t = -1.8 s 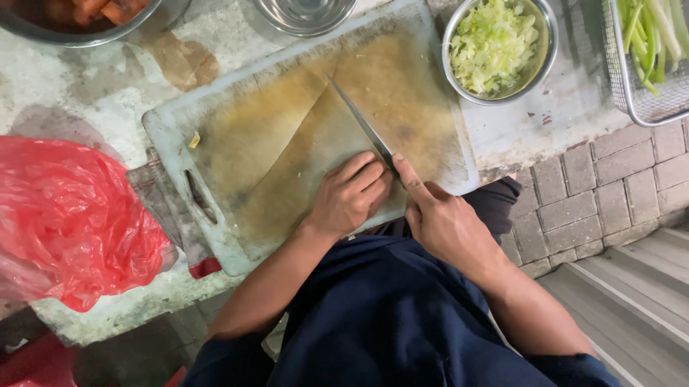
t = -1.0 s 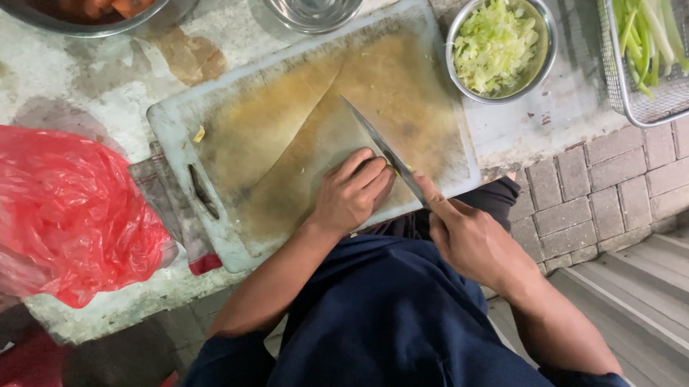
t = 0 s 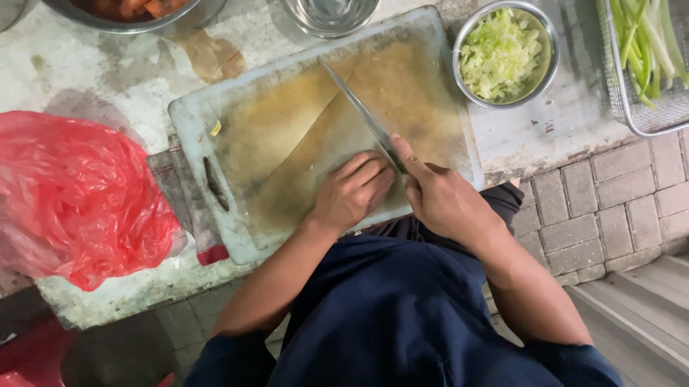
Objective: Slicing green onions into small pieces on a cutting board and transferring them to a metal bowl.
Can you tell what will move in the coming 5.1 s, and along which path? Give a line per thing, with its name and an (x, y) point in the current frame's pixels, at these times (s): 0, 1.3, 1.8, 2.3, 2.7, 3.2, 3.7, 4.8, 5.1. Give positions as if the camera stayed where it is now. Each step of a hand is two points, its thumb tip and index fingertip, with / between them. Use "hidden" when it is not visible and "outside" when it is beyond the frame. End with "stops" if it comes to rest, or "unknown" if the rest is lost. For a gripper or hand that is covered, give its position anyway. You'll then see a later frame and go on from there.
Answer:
kitchen knife with dark handle: (369, 120) (365, 118) (385, 148) (390, 155) (370, 125) (371, 125) (367, 122) (360, 112) (370, 131)
left hand: (395, 171)/(390, 174) (392, 169)/(389, 171) (391, 165)/(386, 168) (389, 165)/(382, 170) (391, 169)/(382, 172) (391, 170)/(383, 172) (391, 174)/(388, 174) (386, 166)/(382, 173) (386, 165)/(377, 173)
right hand: (415, 180)/(396, 135) (412, 182)/(392, 138) (427, 210)/(409, 164) (429, 218)/(412, 172) (412, 187)/(393, 144) (414, 188)/(395, 142) (410, 184)/(391, 138) (401, 180)/(381, 132) (412, 196)/(390, 149)

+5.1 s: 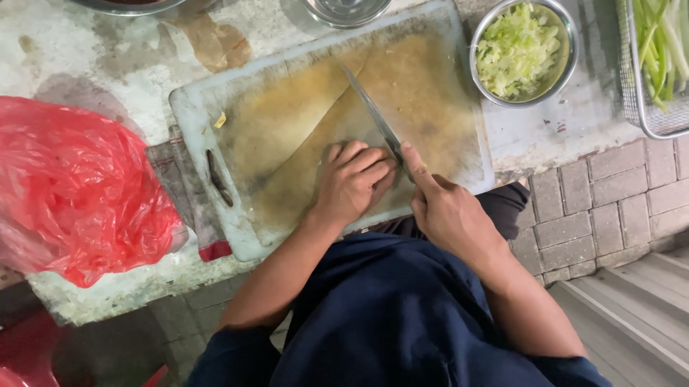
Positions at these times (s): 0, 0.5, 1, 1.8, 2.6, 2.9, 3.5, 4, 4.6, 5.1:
kitchen knife with dark handle: (383, 127) (379, 116) (390, 141) (376, 116) (381, 124) (392, 144) (377, 118) (382, 129) (372, 108) (381, 127)
right hand: (425, 195)/(404, 146) (417, 180)/(399, 133) (433, 205)/(414, 159) (414, 187)/(394, 136) (420, 193)/(403, 143) (430, 211)/(412, 162) (414, 186)/(395, 136) (421, 197)/(404, 148) (413, 179)/(396, 128) (421, 195)/(405, 146)

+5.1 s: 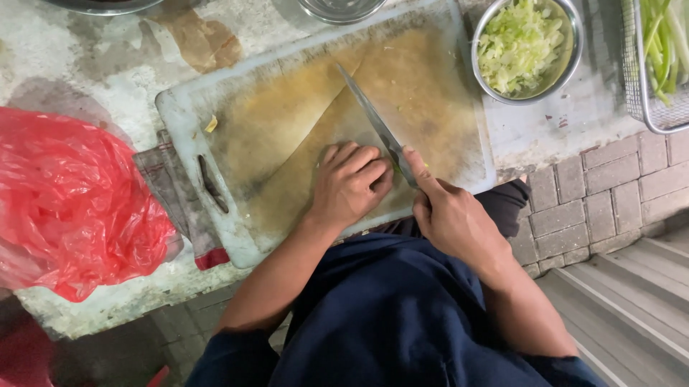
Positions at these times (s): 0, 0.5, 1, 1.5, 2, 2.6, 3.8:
kitchen knife with dark handle: (381, 128) (388, 136) (374, 112) (384, 130) (383, 131) (370, 108) (374, 120)
right hand: (424, 198)/(407, 149) (433, 204)/(414, 156) (415, 185)/(398, 134) (424, 199)/(407, 151) (426, 203)/(406, 152) (410, 184)/(392, 130) (412, 197)/(395, 143)

